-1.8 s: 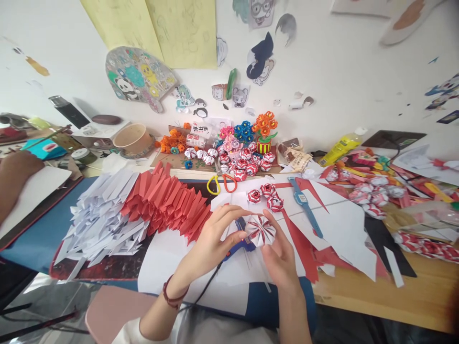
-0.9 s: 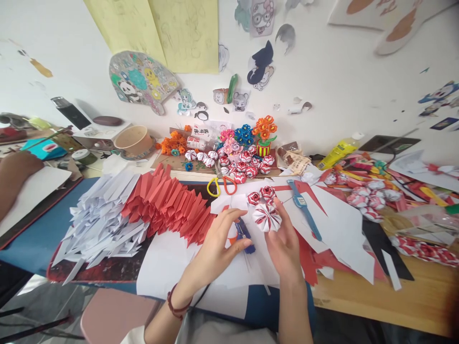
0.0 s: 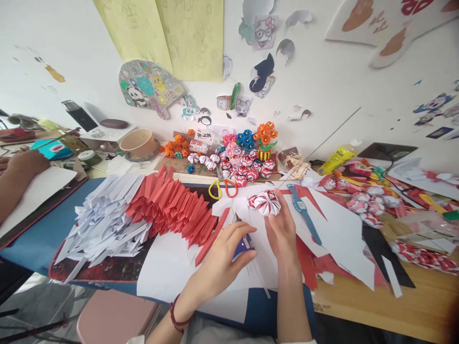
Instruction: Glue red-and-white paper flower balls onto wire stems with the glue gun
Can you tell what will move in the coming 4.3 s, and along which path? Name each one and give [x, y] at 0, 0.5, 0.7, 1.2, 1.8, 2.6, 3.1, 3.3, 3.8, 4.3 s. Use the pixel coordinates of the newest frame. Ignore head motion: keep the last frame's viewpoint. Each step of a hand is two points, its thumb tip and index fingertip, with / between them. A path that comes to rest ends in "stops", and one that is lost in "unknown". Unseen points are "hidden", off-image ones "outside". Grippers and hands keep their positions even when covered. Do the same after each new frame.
red-and-white paper flower ball: [268, 203] [268, 201] [268, 202] [264, 212] [265, 216] [271, 216] [274, 218] [278, 217] [274, 223] [272, 226]
left hand: [255, 252]/[257, 232] [257, 258]/[265, 254] [249, 259]/[261, 261] [247, 239]/[248, 233] [259, 231]/[259, 239] [240, 236]/[246, 240] [236, 245]/[244, 255] [238, 247]/[241, 254] [258, 231]/[267, 225] [257, 233]/[271, 229]
right hand: [269, 212]/[277, 191] [269, 210]/[277, 190] [269, 211]/[277, 190] [265, 223]/[271, 201] [267, 227]/[271, 203] [273, 227]/[279, 205] [277, 227]/[282, 205] [281, 229]/[286, 205] [274, 235]/[280, 211] [271, 237]/[275, 213]

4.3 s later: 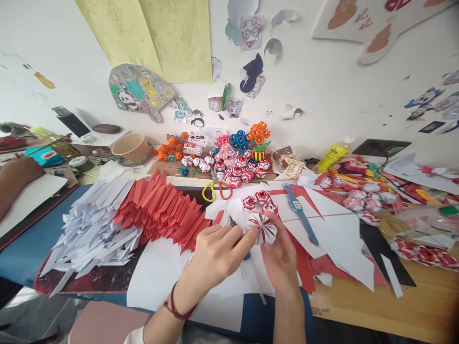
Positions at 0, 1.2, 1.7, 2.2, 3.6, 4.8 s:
red-and-white paper flower ball: [263, 228] [267, 226] [266, 231] [270, 237] [256, 224] [254, 235]
right hand: [262, 240]/[266, 215] [270, 236]/[274, 211] [271, 244]/[272, 216] [273, 250]/[276, 220] [281, 233]/[260, 203] [252, 224]/[238, 217]

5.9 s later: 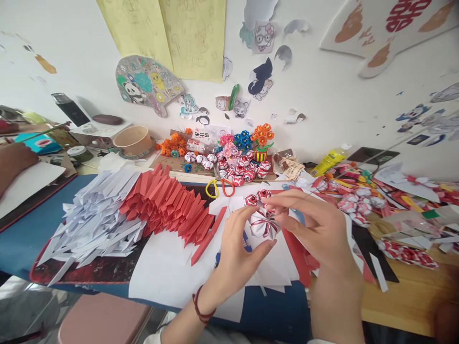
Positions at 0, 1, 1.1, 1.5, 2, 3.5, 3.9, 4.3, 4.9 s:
red-and-white paper flower ball: [264, 223] [261, 229] [261, 229] [261, 231] [259, 229] [262, 200] [265, 196] [267, 196] [272, 204]
left hand: [269, 238]/[261, 209] [250, 232]/[258, 211] [252, 231]/[261, 214] [252, 233]/[262, 216] [250, 230]/[260, 214] [257, 192]/[262, 196] [258, 187]/[260, 198] [264, 184]/[259, 195] [272, 194]/[278, 195]
right hand: [272, 215]/[264, 201] [261, 241]/[262, 215] [261, 242]/[261, 216] [260, 244]/[263, 216] [259, 240]/[259, 214] [263, 200]/[259, 189] [265, 195]/[260, 185] [272, 192]/[264, 187] [273, 206]/[273, 188]

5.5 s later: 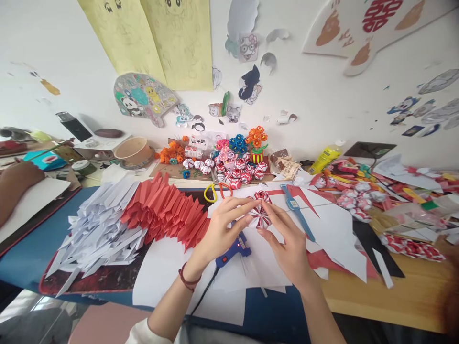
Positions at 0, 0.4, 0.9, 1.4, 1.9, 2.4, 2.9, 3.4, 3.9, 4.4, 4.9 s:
red-and-white paper flower ball: [260, 214] [259, 215] [257, 217] [260, 212] [265, 206] [259, 207] [258, 209] [260, 199] [263, 203] [270, 205] [269, 207]
thin wire stem: hidden [345, 245] [352, 261] [306, 265] [266, 269] [259, 276] [252, 283] [248, 273] [244, 305] [249, 306] [255, 308]
left hand: [252, 218]/[264, 202] [246, 223]/[244, 212] [248, 228]/[243, 234] [218, 259]/[224, 270] [235, 254]/[231, 268] [255, 234]/[253, 248] [254, 246]/[252, 259] [254, 233]/[256, 242] [261, 235]/[259, 249] [259, 238]/[260, 251] [264, 250]/[265, 265]
right hand: [259, 227]/[263, 203] [260, 229]/[264, 205] [258, 231]/[264, 207] [261, 225]/[265, 203] [260, 214]/[280, 192] [260, 219]/[265, 207] [259, 220]/[260, 211] [263, 218]/[290, 190] [277, 200]/[262, 191] [285, 211]/[270, 191] [286, 210]/[268, 194]

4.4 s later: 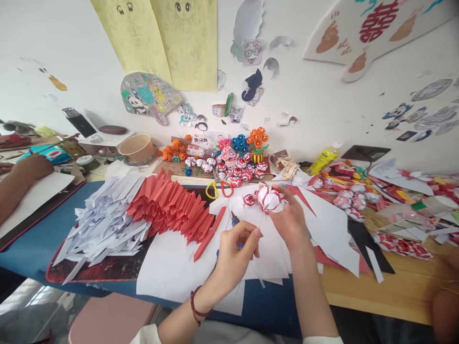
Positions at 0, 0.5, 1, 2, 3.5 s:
red-and-white paper flower ball: [270, 199] [269, 201] [267, 200] [276, 221] [275, 230]
thin wire stem: [250, 287] [255, 289] [260, 282] hidden hidden
left hand: [260, 229]/[260, 241] [264, 239]/[265, 252] [266, 239]/[266, 251] [262, 229]/[263, 236] [256, 245]/[257, 255]
right hand: [284, 204]/[271, 187] [285, 204]/[268, 190] [279, 208]/[268, 190] [268, 239]/[299, 205] [274, 268]/[287, 204]

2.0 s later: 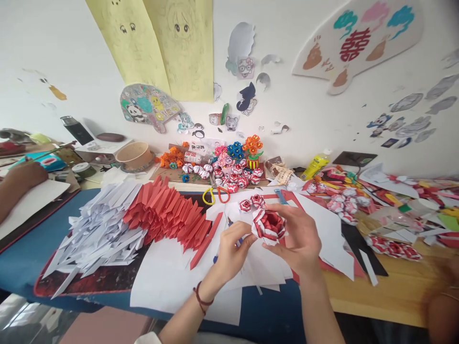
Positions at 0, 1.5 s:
left hand: [257, 233]/[258, 241] [251, 249]/[253, 259]
right hand: [263, 243]/[289, 209] [267, 270]/[278, 209]

